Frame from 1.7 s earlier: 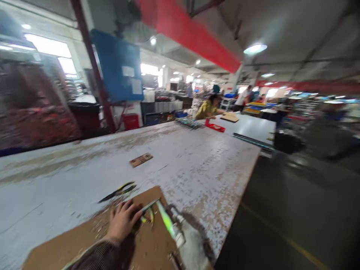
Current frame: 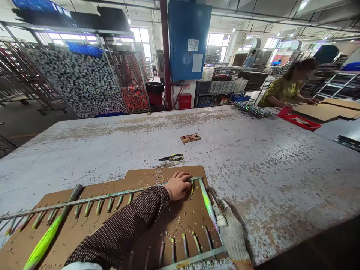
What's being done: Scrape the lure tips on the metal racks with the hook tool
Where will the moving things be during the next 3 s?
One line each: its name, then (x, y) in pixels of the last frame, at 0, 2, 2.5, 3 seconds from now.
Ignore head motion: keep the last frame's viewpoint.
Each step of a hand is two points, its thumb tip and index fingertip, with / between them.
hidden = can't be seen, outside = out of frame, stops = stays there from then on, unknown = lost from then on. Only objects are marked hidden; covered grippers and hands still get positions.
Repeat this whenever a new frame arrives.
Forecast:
small yellow-green lure: (192, 189) (197, 189) (197, 186) (199, 178)
left hand: (186, 193)/(189, 190) (198, 193)/(198, 189) (197, 189)/(197, 187) (201, 182)/(197, 184)

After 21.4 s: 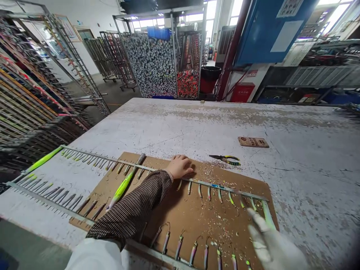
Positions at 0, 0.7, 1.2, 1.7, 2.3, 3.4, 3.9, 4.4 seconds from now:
metal hook tool: hidden (195, 205) (193, 203) (193, 203) (184, 201) (175, 198) (169, 198) (167, 196)
left hand: (192, 171)/(190, 165) (198, 181)/(199, 165) (197, 178)/(198, 163) (194, 176)/(196, 162) (178, 171)/(179, 158) (180, 176)/(185, 159) (174, 170)/(173, 156) (174, 175)/(175, 159)
right hand: (247, 232)/(235, 210) (212, 222)/(197, 207) (210, 222)/(197, 207) (210, 222)/(197, 206) (200, 222)/(186, 208) (190, 210)/(179, 199) (182, 212)/(171, 202) (181, 206)/(171, 198)

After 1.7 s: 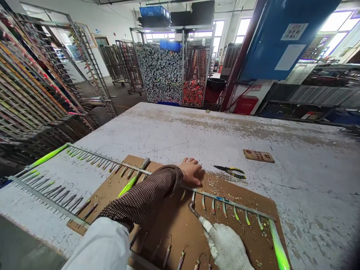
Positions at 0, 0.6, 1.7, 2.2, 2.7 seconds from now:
metal hook tool: (196, 214) (187, 211) (178, 207) (172, 206) (169, 204)
left hand: (198, 185)/(200, 171) (182, 179)/(183, 165) (184, 183)/(189, 166) (177, 177)/(178, 162) (177, 182)/(179, 165)
right hand: (213, 237)/(201, 218) (204, 236)/(190, 219) (193, 221)/(181, 209) (185, 223)/(174, 211) (183, 215)/(173, 206)

